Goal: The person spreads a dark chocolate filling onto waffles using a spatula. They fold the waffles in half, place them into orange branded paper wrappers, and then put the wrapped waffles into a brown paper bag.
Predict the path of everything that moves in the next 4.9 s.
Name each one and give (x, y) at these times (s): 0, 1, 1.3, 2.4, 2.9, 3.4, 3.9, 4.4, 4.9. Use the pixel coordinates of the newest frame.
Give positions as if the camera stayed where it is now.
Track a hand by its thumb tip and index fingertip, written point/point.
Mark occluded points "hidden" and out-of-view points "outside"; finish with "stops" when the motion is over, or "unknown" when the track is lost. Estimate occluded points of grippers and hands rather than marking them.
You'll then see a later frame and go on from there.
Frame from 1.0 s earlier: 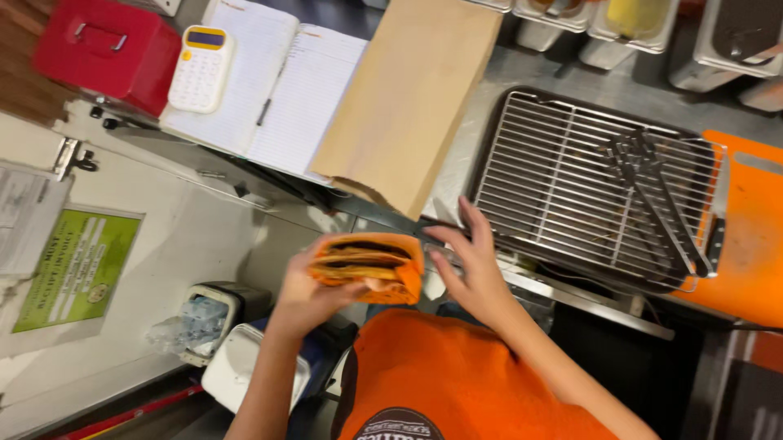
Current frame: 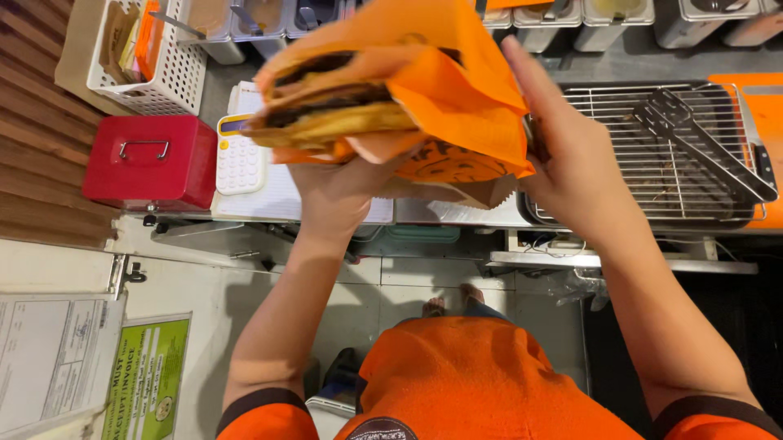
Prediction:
waffles in orange paper wrappers: (391, 98) (489, 43) (503, 53) hidden hidden hidden hidden hidden hidden
brown paper bag: (453, 187) (479, 120) (480, 55) (454, 87) (460, 93) hidden hidden hidden hidden
left hand: (408, 150)/(357, 88) (484, 76)/(474, 18) (489, 80)/outside (480, 70)/(496, 62) (487, 157)/(495, 154) (590, 223)/(595, 219) (713, 368)/(721, 363) outside outside
right hand: (516, 141)/(515, 53) (524, 120)/outside (511, 79)/(542, 33) (527, 86)/(509, 29) (493, 197)/(480, 171) (557, 289)/(560, 275) (599, 392)/(606, 386) outside outside

